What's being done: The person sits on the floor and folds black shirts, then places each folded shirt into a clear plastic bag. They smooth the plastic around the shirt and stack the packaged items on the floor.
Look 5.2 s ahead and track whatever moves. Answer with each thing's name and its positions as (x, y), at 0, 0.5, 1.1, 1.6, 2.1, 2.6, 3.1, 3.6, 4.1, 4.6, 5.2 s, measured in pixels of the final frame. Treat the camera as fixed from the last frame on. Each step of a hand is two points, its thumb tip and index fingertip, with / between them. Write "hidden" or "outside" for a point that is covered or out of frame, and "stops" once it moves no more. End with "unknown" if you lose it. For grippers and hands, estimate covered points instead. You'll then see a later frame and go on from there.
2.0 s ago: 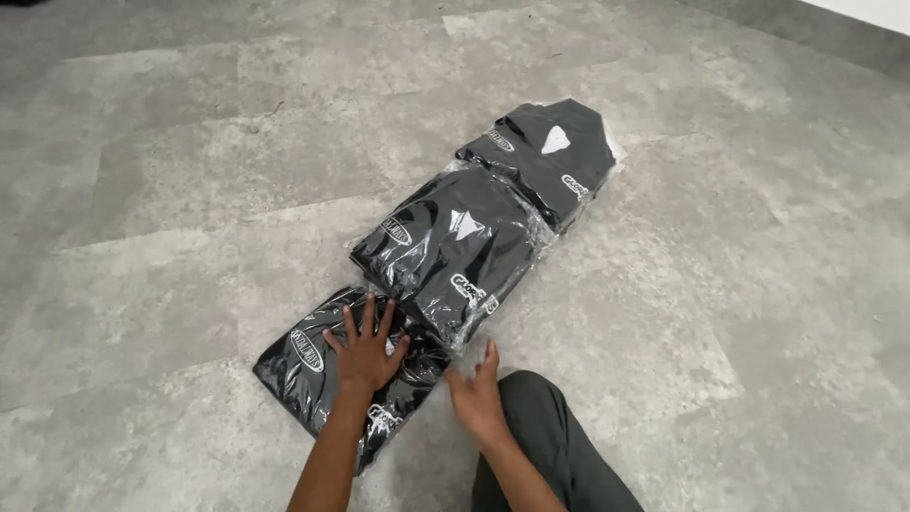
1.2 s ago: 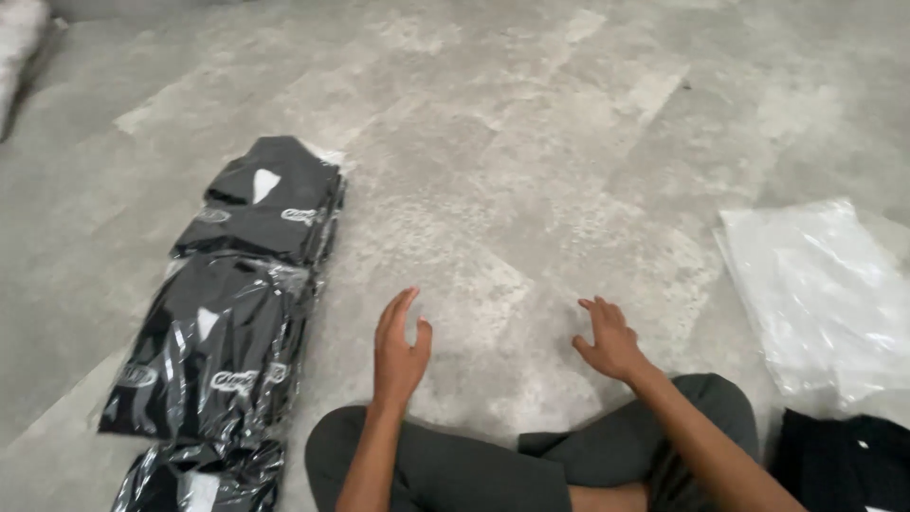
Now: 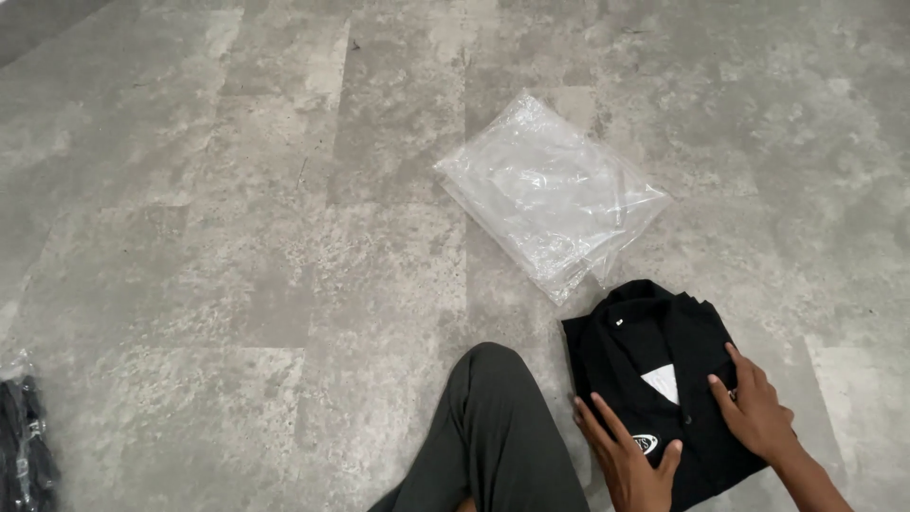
folded black shirt with white logos: (668, 394) (684, 400) (688, 411) (691, 415) (675, 395) (464, 276) (302, 369) (299, 371) (312, 374) (316, 362) (316, 362)
left hand: (682, 428)/(593, 398) (657, 445)/(607, 417) (653, 436)/(608, 424) (646, 443)/(592, 427) (636, 412)/(591, 364) (418, 288)/(396, 266) (272, 395)/(249, 393) (304, 372)/(260, 358) (304, 367)/(276, 345) (496, 286)/(496, 253) (534, 265)/(532, 236)
right hand: (713, 377)/(730, 346) (729, 377)/(766, 379) (739, 380)/(735, 388) (751, 393)/(737, 410) (736, 367)/(733, 371) (518, 234)/(518, 231) (336, 321)/(340, 302) (309, 373)/(304, 326) (329, 353)/(320, 321) (532, 248)/(522, 235) (519, 234)/(522, 204)

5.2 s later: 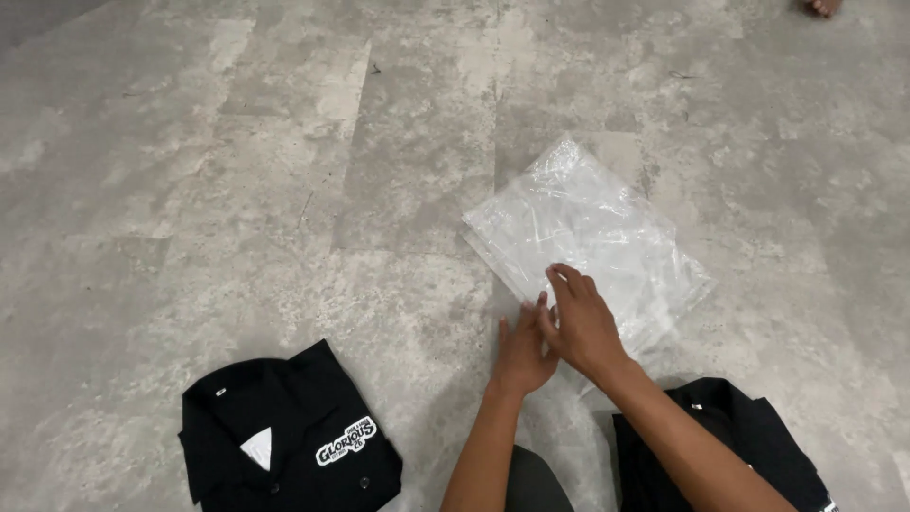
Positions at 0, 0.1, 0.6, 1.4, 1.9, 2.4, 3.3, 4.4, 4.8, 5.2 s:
folded black shirt with white logos: (287, 438) (287, 438) (287, 438) (287, 438) (287, 438) (287, 438) (287, 438) (287, 438) (331, 443) (299, 472)
clear plastic bag: (586, 259) (580, 268) (433, 344) (276, 465) (237, 511) outside outside (247, 510) outside outside
left hand: (559, 343)/(557, 305) (536, 330)/(526, 289) (297, 339)/(316, 327) outside outside outside outside outside outside outside/(186, 494)
right hand: (545, 309)/(550, 271) (518, 328)/(524, 289) (423, 423)/(394, 402) outside outside/(216, 507) outside outside (343, 402)/(332, 413) (316, 388)/(357, 364) (289, 444)/(309, 420)

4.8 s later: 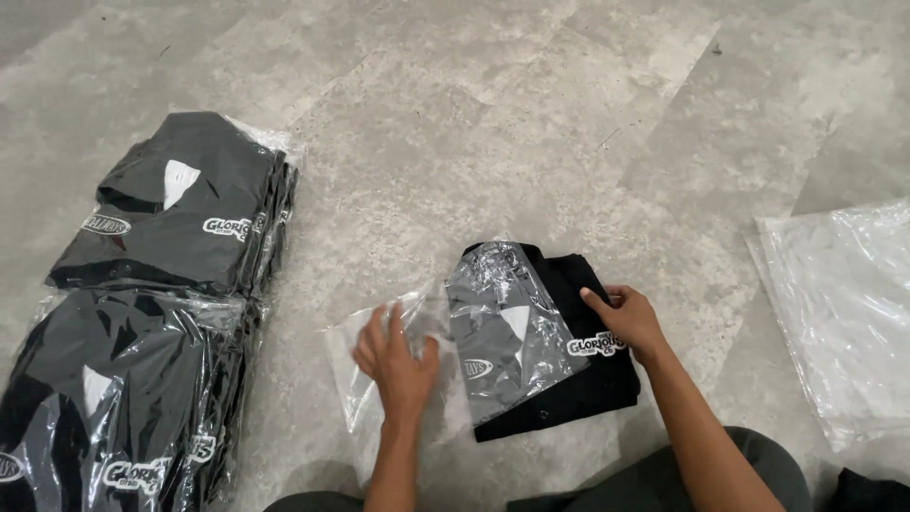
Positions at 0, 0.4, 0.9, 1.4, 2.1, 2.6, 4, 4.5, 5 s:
folded black shirt with white logos: (543, 341) (531, 345) (618, 204) (623, 285) (637, 290) (635, 298) (599, 288) (625, 329) (594, 345)
clear plastic bag: (452, 353) (439, 351) (419, 344) (395, 356) (407, 345) (429, 340) (413, 328) (412, 293) (415, 290)
left hand: (429, 343)/(399, 306) (461, 348)/(446, 309) (448, 347)/(433, 312) (428, 350)/(416, 317) (444, 345)/(429, 313) (535, 347)/(532, 313) (516, 366)/(502, 343) (460, 355)/(459, 348) (458, 356)/(452, 352)
right hand: (578, 290)/(600, 292) (561, 319)/(562, 311) (647, 244)/(663, 247) (700, 323)/(720, 281) (665, 314)/(674, 298) (679, 317)/(681, 284) (581, 327)/(611, 260) (612, 338)/(635, 306) (592, 361)/(604, 309)

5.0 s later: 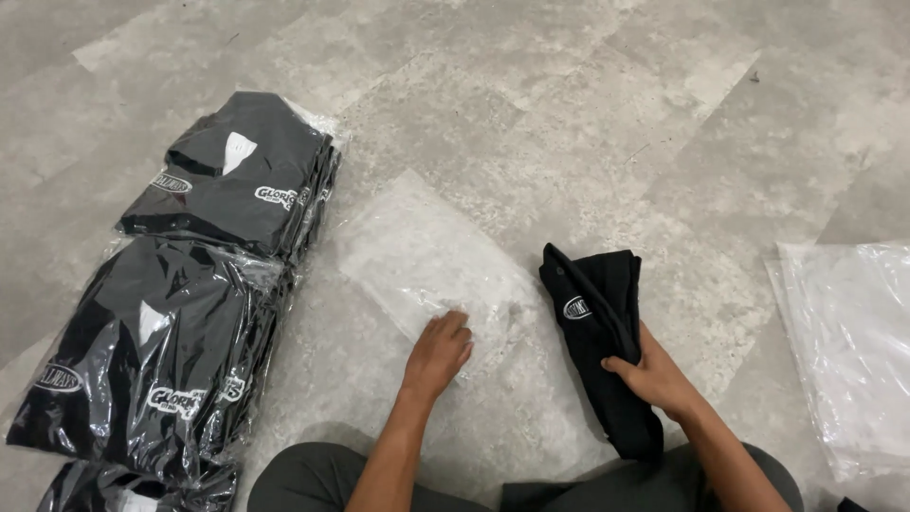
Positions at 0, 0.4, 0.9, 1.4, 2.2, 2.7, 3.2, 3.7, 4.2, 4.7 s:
folded black shirt with white logos: (603, 341) (559, 369) (555, 353) (573, 374) (579, 363) (574, 372) (575, 371) (578, 368) (534, 358) (537, 358)
clear plastic bag: (438, 277) (438, 260) (435, 262) (435, 256) (428, 250) (423, 261) (432, 264) (438, 254) (473, 245) (484, 268)
left hand: (471, 344)/(465, 340) (465, 315)/(465, 315) (465, 317)/(468, 304) (477, 321)/(479, 306) (485, 331)/(489, 320) (486, 329)/(479, 313) (477, 326)/(477, 330) (485, 322)/(483, 314) (503, 332)/(501, 325) (506, 354)/(458, 347)
right hand: (599, 357)/(617, 312) (575, 399)/(555, 353) (574, 385)/(565, 344) (599, 390)/(546, 355) (588, 375)/(537, 335) (580, 393)/(531, 348) (589, 392)/(536, 350) (591, 384)/(535, 344) (542, 381)/(544, 350) (540, 375)/(545, 341)

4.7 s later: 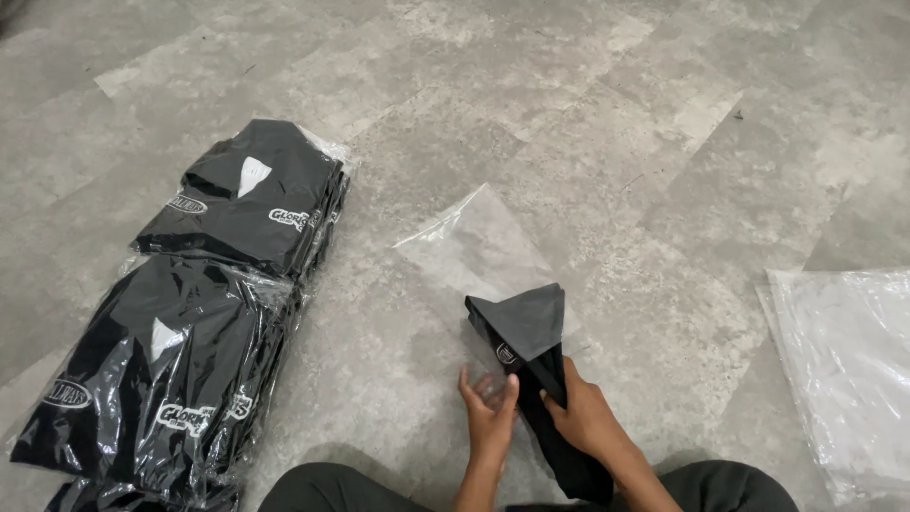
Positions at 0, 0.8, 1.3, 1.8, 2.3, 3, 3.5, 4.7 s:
folded black shirt with white logos: (540, 377) (534, 365) (525, 380) (525, 369) (512, 355) (521, 363) (502, 327) (494, 289)
clear plastic bag: (488, 289) (497, 289) (489, 302) (492, 301) (492, 289) (504, 300) (500, 302) (494, 290)
left hand: (510, 373)/(462, 367) (497, 390)/(487, 366) (479, 384)/(472, 364) (502, 385)/(468, 356) (546, 347)/(566, 348) (500, 385)/(473, 370) (493, 394)/(490, 382) (499, 396)/(488, 383)
right hand: (543, 394)/(547, 361) (540, 401)/(562, 342) (544, 425)/(549, 384) (543, 409)/(548, 374) (539, 407)/(538, 383) (516, 412)/(549, 376) (500, 369)/(532, 324) (490, 326)/(519, 296)

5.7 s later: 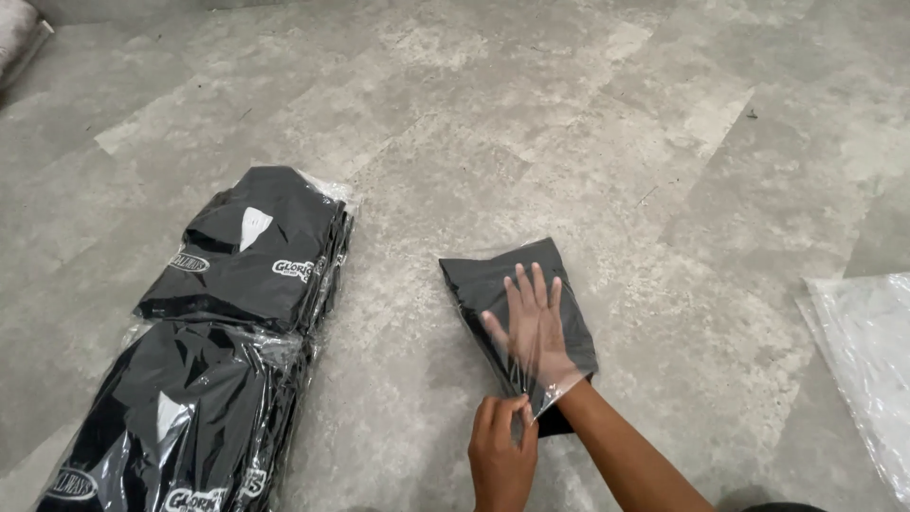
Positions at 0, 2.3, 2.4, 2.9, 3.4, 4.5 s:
folded black shirt with white logos: (519, 327) (511, 327) (511, 326) (505, 326) (515, 348) (505, 358)
clear plastic bag: (519, 324) (513, 324) (511, 326) (507, 334) (517, 358) (508, 368)
left hand: (527, 409)/(526, 401) (593, 416)/(596, 397) (547, 396)/(536, 367) (496, 393)/(451, 381) (495, 396)/(483, 398) (488, 412)/(466, 404)
right hand: (487, 315)/(507, 278) (465, 318)/(484, 272) (462, 320)/(481, 273) (451, 325)/(474, 276) (489, 369)/(506, 325) (477, 385)/(492, 341)

